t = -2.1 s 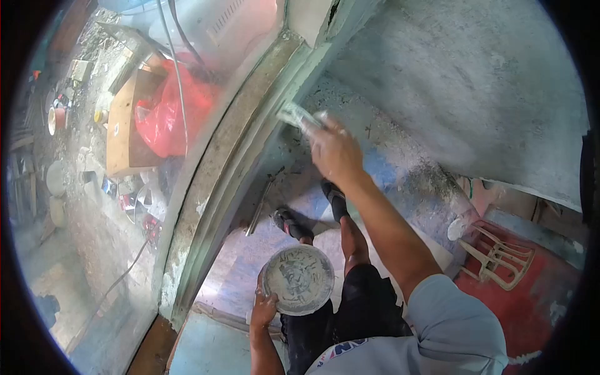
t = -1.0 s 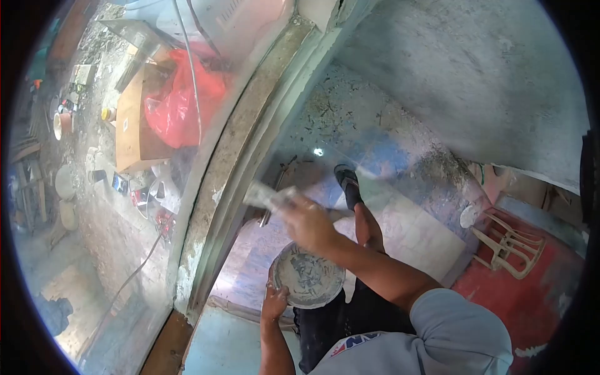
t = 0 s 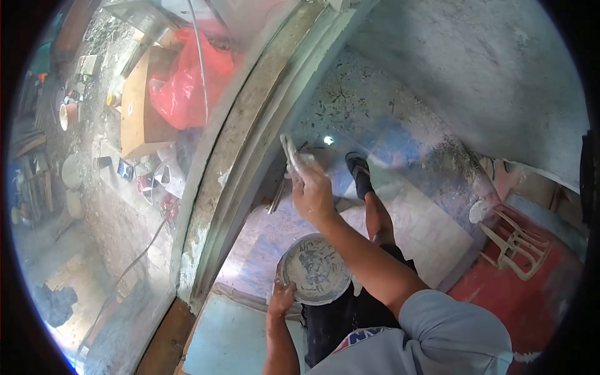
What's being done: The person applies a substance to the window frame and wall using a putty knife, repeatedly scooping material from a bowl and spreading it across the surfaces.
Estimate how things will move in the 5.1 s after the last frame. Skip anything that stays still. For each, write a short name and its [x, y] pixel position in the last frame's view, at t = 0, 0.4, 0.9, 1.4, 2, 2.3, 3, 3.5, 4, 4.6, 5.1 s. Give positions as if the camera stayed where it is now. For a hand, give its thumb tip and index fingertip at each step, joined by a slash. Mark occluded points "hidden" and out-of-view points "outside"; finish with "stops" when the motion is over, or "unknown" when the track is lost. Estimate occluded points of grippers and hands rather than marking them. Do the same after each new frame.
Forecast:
round plastic container of putty: [316, 269] [315, 273] [320, 272] [324, 269] [324, 270] [327, 268] [331, 266] [339, 263] [347, 257] [340, 259] [327, 263]
putty knife: [292, 157] [285, 168] [331, 101] [324, 104] [334, 78] [330, 93] [330, 61] [335, 73] [346, 77] [350, 56] [341, 63]
left hand: [294, 285]/[285, 259] [295, 290]/[287, 267] [300, 289]/[288, 265] [302, 289]/[291, 263] [304, 289]/[291, 265] [307, 287]/[294, 262] [312, 286]/[297, 261] [321, 281]/[309, 255] [326, 276]/[313, 251] [319, 279]/[305, 255] [306, 281]/[294, 254]
right hand: [294, 170]/[292, 153] [283, 183]/[283, 162] [328, 116]/[328, 98] [319, 118]/[320, 99] [326, 82]/[331, 69] [324, 97]/[328, 87] [330, 77]/[337, 50] [337, 85]/[337, 60] [347, 94]/[346, 69] [358, 75]/[352, 56] [351, 79]/[340, 62]

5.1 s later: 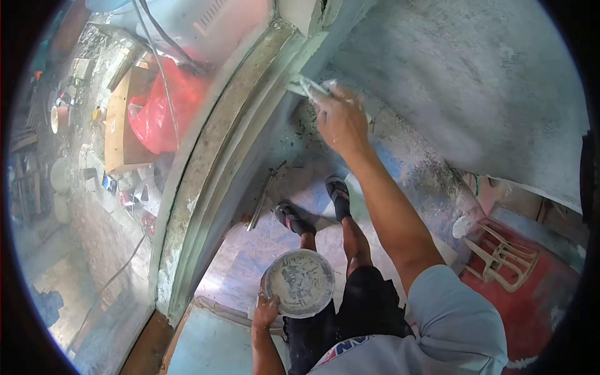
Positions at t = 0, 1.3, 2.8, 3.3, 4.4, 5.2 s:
round plastic container of putty: [299, 283] [301, 281] [293, 286] [291, 288] [309, 276] [360, 247]
putty knife: [310, 89] [312, 88] [297, 109] [290, 108] [322, 70] [315, 64]
left hand: [278, 300]/[267, 274] [278, 299]/[271, 274] [273, 303]/[265, 276] [269, 304]/[264, 282] [289, 297]/[278, 271] [345, 269]/[329, 248]
right hand: [320, 106]/[310, 88] [322, 108]/[312, 89] [293, 118]/[303, 97] [285, 116]/[296, 90] [328, 89]/[325, 68] [322, 80]/[314, 57]

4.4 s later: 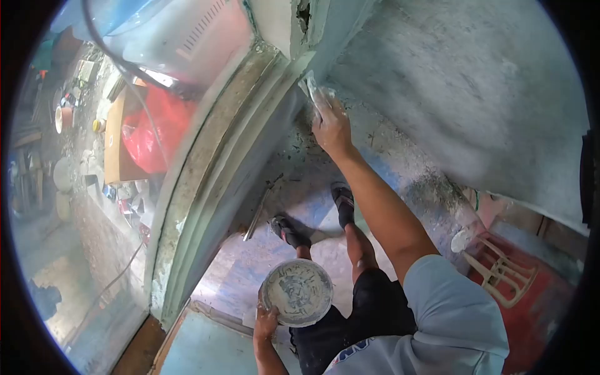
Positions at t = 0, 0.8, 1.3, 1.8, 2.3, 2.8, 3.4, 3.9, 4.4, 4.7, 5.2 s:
round plastic container of putty: [296, 292] [348, 267] [350, 267] [353, 268] [327, 286] [330, 287] [328, 290] [327, 290] [323, 292] [323, 293] [314, 299]
putty knife: [311, 91] [305, 84] [320, 74] [354, 99] [319, 76] [301, 92] [328, 79] [321, 69] [316, 79] [315, 81] [278, 139]
left hand: [276, 311]/[267, 286] [332, 288]/[317, 266] [333, 290]/[317, 268] [335, 288]/[322, 262] [309, 309]/[295, 282] [311, 309]/[297, 281] [309, 311]/[297, 284] [307, 312]/[295, 286] [304, 313]/[292, 287] [304, 313]/[292, 287] [295, 318]/[282, 293]
right hand: [318, 110]/[314, 88] [313, 100]/[303, 77] [330, 91]/[321, 72] [345, 119]/[345, 90] [306, 86]/[307, 86] [293, 106]/[285, 81] [354, 98]/[336, 74] [341, 87]/[328, 69] [338, 101]/[325, 77] [331, 97]/[318, 79] [299, 152]/[281, 134]

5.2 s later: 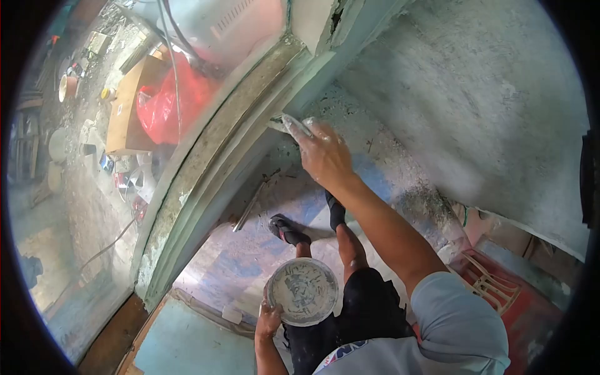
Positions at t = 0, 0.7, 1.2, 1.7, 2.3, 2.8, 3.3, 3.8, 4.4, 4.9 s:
round plastic container of putty: [302, 292] [300, 283] [302, 232] [272, 215] [274, 218] [278, 222] stops
putty knife: [289, 127] [293, 214] [296, 185] [299, 199] [265, 173] [214, 208] [214, 193] [210, 195] [205, 216] [194, 222]
left hand: [281, 309]/[270, 283] [285, 302]/[273, 282] [285, 242]/[279, 229] [263, 237]/[265, 233] [264, 237]/[267, 233] [268, 239]/[256, 228] stops
right hand: [306, 142]/[292, 122] [299, 224]/[295, 212] [301, 193]/[296, 184] [299, 204]/[293, 190] [261, 181]/[250, 158] [231, 205]/[215, 206] [220, 196]/[219, 184] [216, 198]/[214, 186] [211, 218]/[209, 206] [202, 223]/[200, 210]

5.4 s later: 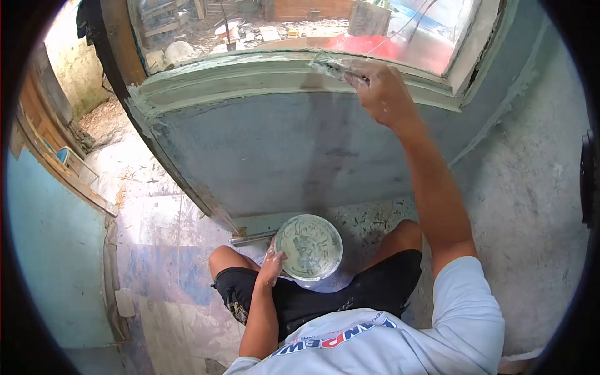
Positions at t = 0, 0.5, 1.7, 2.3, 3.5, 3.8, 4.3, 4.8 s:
putty knife: [337, 69] [319, 81] [317, 85] [322, 74] [328, 74] [321, 77] [341, 79] [317, 81]
right hand: [348, 75]/[350, 63] [333, 88]/[334, 92] [324, 91]/[336, 98] [331, 89]/[339, 90] [349, 88]/[324, 62] [349, 89]/[317, 69] [365, 97]/[331, 64] [324, 108]/[303, 81]

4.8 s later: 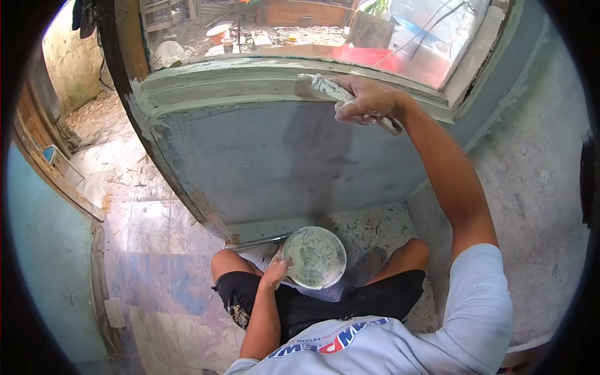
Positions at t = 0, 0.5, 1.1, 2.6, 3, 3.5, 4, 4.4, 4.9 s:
putty knife: [335, 92] [339, 93] [353, 96] [314, 251] [325, 248] [359, 153] [338, 87] [329, 84] [352, 85]
right hand: [342, 119]/[319, 90] [350, 115]/[330, 86] [367, 116]/[343, 75] [319, 256]/[315, 254] [339, 257]/[333, 256] [367, 167]/[356, 152] [369, 104]/[341, 87] [356, 96]/[328, 81] [375, 104]/[358, 84]

